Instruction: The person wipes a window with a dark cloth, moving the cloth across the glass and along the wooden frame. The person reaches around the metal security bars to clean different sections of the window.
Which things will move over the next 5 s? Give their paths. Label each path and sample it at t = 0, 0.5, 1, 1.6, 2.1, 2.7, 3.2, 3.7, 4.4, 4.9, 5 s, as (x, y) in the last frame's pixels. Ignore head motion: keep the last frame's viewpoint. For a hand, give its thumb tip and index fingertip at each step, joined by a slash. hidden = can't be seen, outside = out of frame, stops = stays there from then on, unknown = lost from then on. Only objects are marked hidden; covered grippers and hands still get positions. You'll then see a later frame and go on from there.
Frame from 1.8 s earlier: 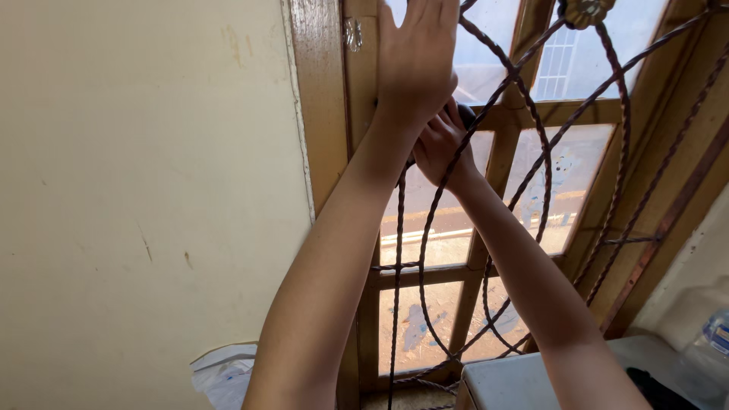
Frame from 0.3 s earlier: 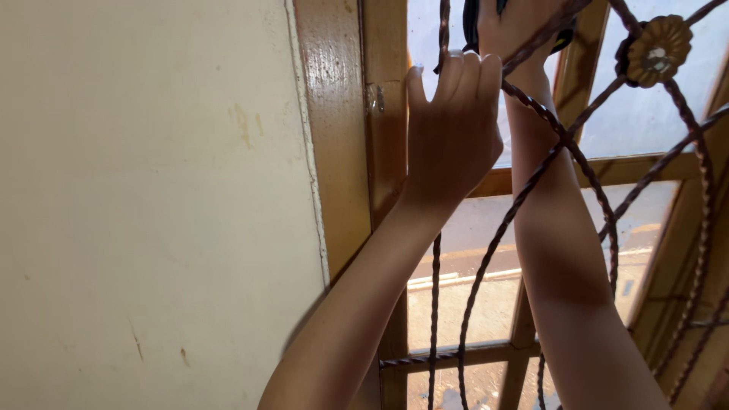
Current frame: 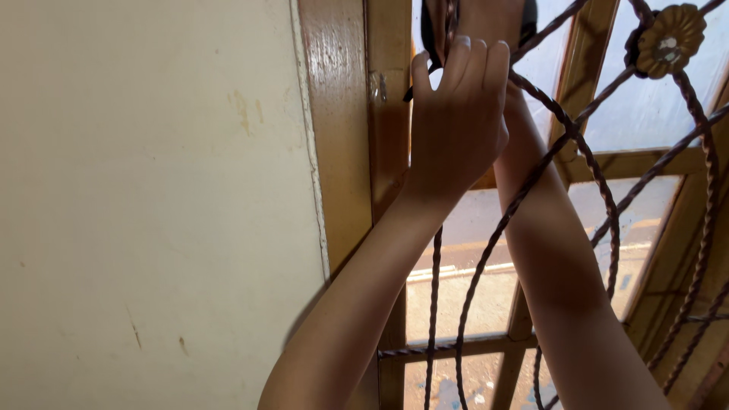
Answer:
dark cleaning cloth with yellow side: (478, 18) (441, 36) (464, 136) (533, 90) (525, 44) (503, 17) (472, 84) (479, 168) (527, 145) (530, 57) (527, 44)
left hand: (487, 86)/(495, 45) (474, 83)/(495, 46) (473, 81)/(491, 48) (475, 92)/(494, 52) (476, 89)/(500, 43) (488, 81)/(505, 40) (484, 74)/(504, 33) (475, 96)/(506, 56) (468, 98)/(502, 37) (474, 90)/(502, 42) (483, 83)/(508, 42)
right hand: (448, 36)/(467, 9) (417, 112)/(431, 79) (413, 172)/(422, 140) (486, 122)/(514, 83) (502, 47)/(530, 9) (499, 18)/outside (440, 111)/(442, 89) (432, 190)/(429, 170) (503, 154)/(531, 117) (477, 80)/(491, 59) (487, 49)/(515, 19)

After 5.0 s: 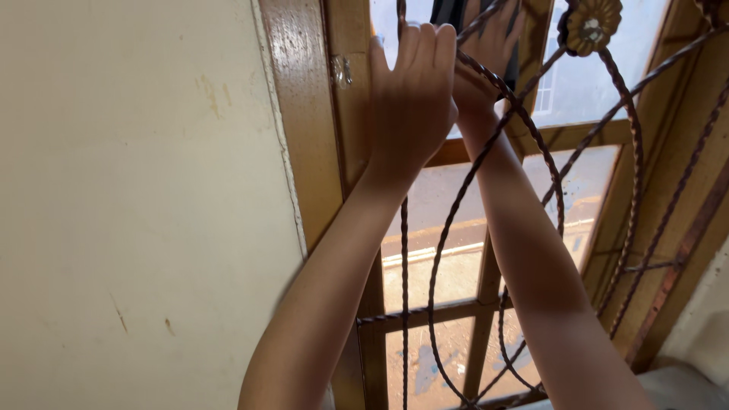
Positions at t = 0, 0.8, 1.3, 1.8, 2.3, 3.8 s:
dark cleaning cloth with yellow side: (473, 28) (440, 6) (412, 47) (437, 146) (461, 147) (483, 3)
left hand: (428, 65)/(443, 29) (433, 72)/(447, 34) (431, 66)/(446, 30) (423, 72)/(443, 18) (419, 77)/(444, 22) (434, 71)/(447, 34)
right hand: (438, 34)/(461, 6) (424, 16)/outside (400, 92)/(403, 74) (391, 171)/(388, 152) (437, 152)/(449, 129) outside

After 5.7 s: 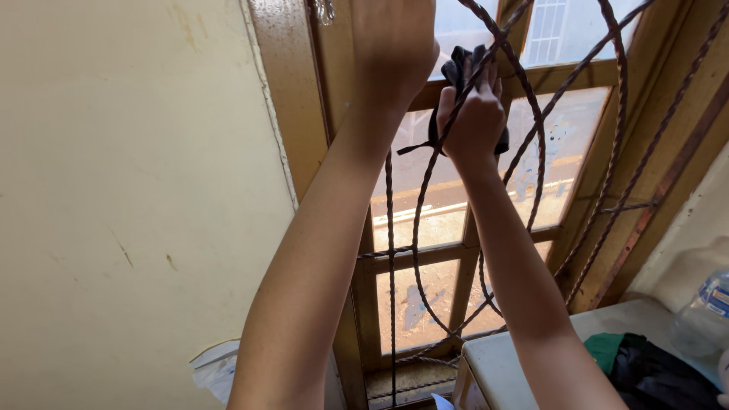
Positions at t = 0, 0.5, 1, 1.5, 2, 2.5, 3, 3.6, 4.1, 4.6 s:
dark cleaning cloth with yellow side: (467, 91) (469, 16) outside outside outside (380, 11) (448, 78) (476, 37) hidden hidden
right hand: (452, 87)/(472, 56) (432, 22)/outside outside outside outside (369, 42)/(371, 26) (384, 110)/(381, 83) (407, 28)/outside unknown

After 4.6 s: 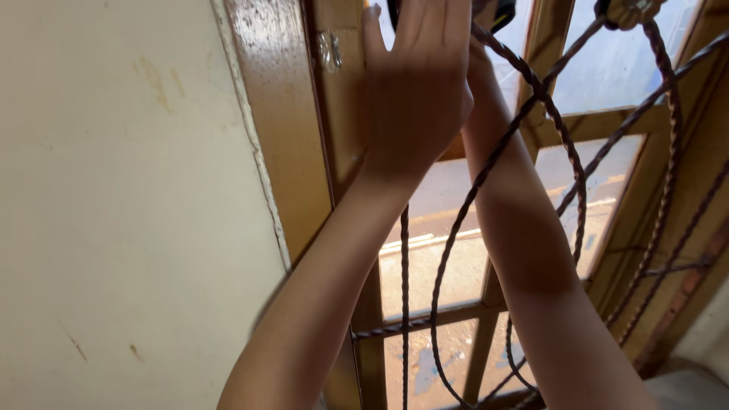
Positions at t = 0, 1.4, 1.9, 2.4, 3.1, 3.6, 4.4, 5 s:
dark cleaning cloth with yellow side: hidden (493, 34) outside outside (420, 52) (475, 125) (488, 143) (413, 78)
left hand: (436, 43)/outside (431, 58)/(450, 11) (433, 49)/outside (446, 43)/outside (430, 46)/outside (426, 56)/outside (423, 59)/outside (425, 38)/outside

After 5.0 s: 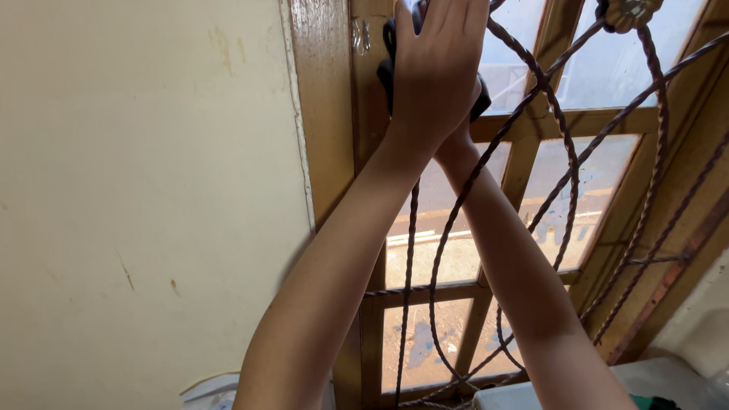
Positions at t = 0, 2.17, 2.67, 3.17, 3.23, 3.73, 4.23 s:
dark cleaning cloth with yellow side: (435, 71) (512, 73) (563, 187) (641, 191) (642, 191) (723, 92) (621, 80)
left hand: (451, 32)/outside (462, 32)/outside (468, 35)/outside (551, 8)/outside (568, 8)/outside outside outside
right hand: (404, 90)/(412, 66) (475, 87)/(513, 60) (609, 164)/(593, 156) (703, 154)/(697, 159) (691, 154)/(684, 164) outside (620, 81)/(663, 48)

